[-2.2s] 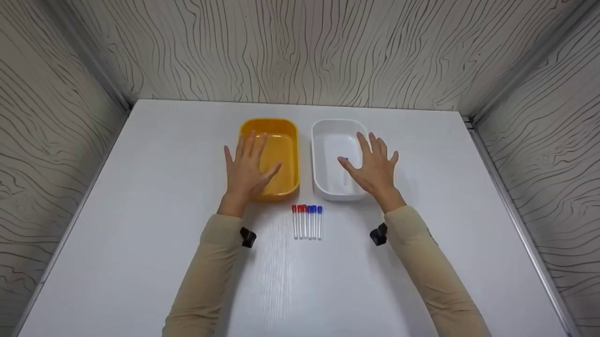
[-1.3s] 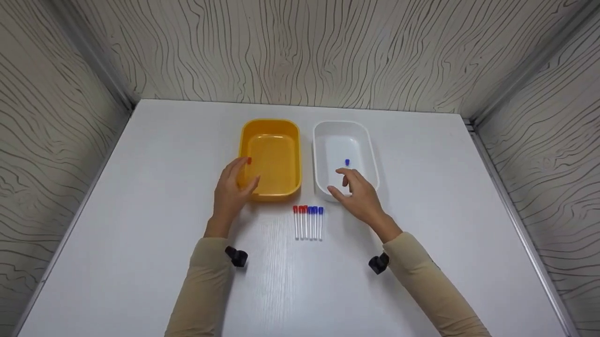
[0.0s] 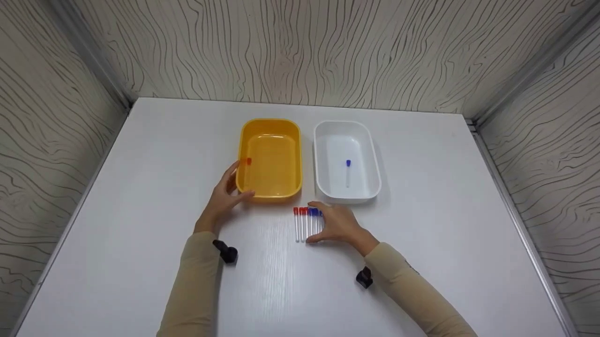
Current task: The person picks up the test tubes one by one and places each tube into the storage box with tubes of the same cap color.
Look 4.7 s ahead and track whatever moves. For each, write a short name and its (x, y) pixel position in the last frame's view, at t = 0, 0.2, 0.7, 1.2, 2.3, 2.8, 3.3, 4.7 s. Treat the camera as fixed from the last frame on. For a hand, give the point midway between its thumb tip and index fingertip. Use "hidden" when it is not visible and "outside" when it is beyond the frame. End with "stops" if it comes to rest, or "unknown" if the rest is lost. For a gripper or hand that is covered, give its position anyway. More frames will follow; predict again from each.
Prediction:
red-capped test tube: (302, 224) (302, 224) (302, 224) (306, 219) (289, 191) (282, 178) (275, 172) (265, 180)
right hand: (314, 231) (312, 231) (311, 231) (312, 229) (294, 199) (288, 186) (280, 180) (270, 186)

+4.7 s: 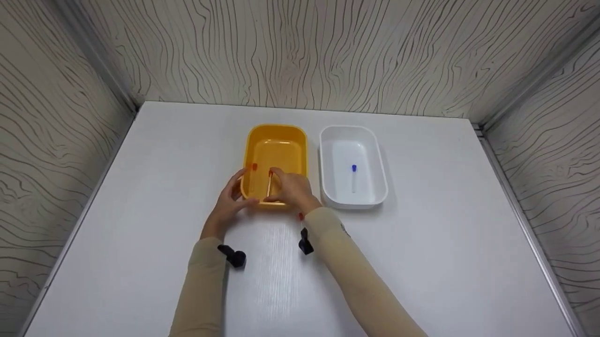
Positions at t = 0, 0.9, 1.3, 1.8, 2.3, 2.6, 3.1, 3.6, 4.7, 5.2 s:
red-capped test tube: (270, 184) (257, 189) stops
right hand: (275, 191) (273, 191) (278, 193) (290, 202) (301, 219) (303, 227) (307, 238) (308, 239) (306, 239) (302, 240)

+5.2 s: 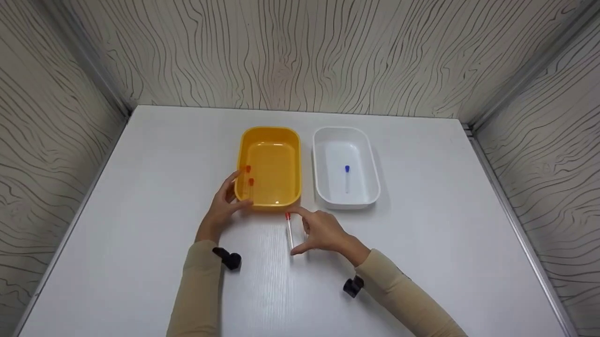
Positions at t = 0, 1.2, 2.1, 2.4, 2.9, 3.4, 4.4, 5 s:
red-capped test tube: (290, 232) (282, 199) (277, 179) (273, 178) (266, 179) (265, 183) (264, 192) (264, 192)
right hand: (296, 240) (288, 208) (283, 188) (278, 187) (271, 187) (271, 191) (272, 190) (284, 194)

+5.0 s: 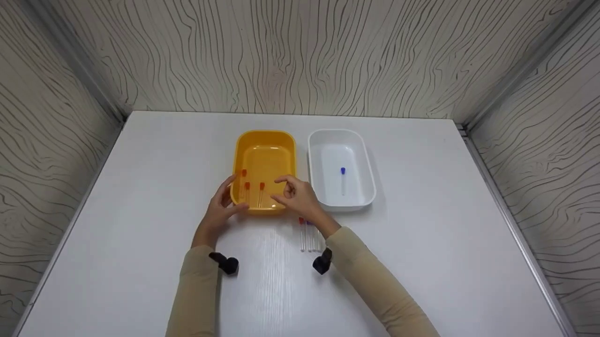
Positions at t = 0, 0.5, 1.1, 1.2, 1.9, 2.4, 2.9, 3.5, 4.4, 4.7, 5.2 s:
red-capped test tube: (302, 235) (302, 235) (302, 235) (302, 235) (302, 235) (302, 235) (301, 234) (302, 232) (296, 225) (294, 213) (287, 202)
right hand: (280, 197) (290, 210) (303, 226) (305, 228) (307, 241) (309, 242) (308, 242) (308, 240) (302, 231) (300, 221) (293, 210)

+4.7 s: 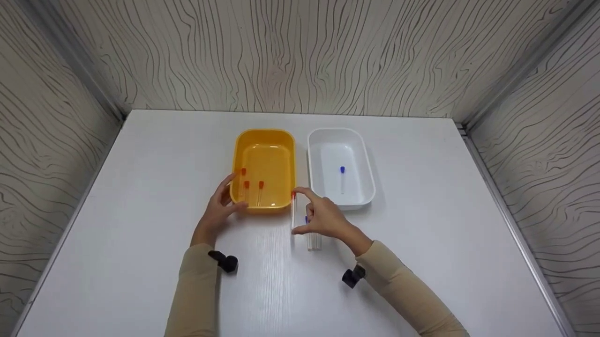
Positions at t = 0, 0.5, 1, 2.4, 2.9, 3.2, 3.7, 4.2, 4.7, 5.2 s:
red-capped test tube: (293, 212) (287, 201) (278, 191) (262, 184) (257, 185) (258, 189) (251, 194) stops
right hand: (299, 219) (293, 209) (284, 199) (266, 191) (262, 192) (265, 195) (263, 195) (271, 187) (298, 190) (335, 194)

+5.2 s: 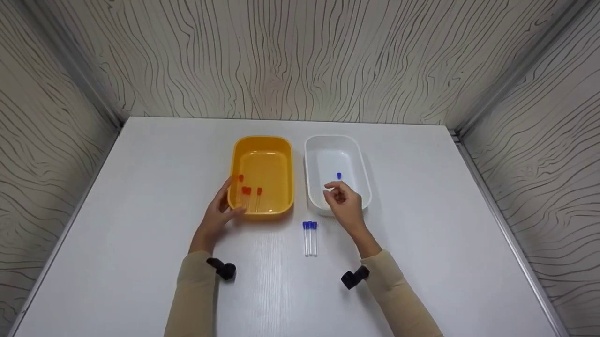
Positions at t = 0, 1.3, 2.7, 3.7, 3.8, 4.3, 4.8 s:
left hand: (247, 199) (246, 201) (312, 246) (315, 246) (315, 246) (313, 246) (316, 242)
right hand: (332, 199) (367, 201) (372, 209) stops

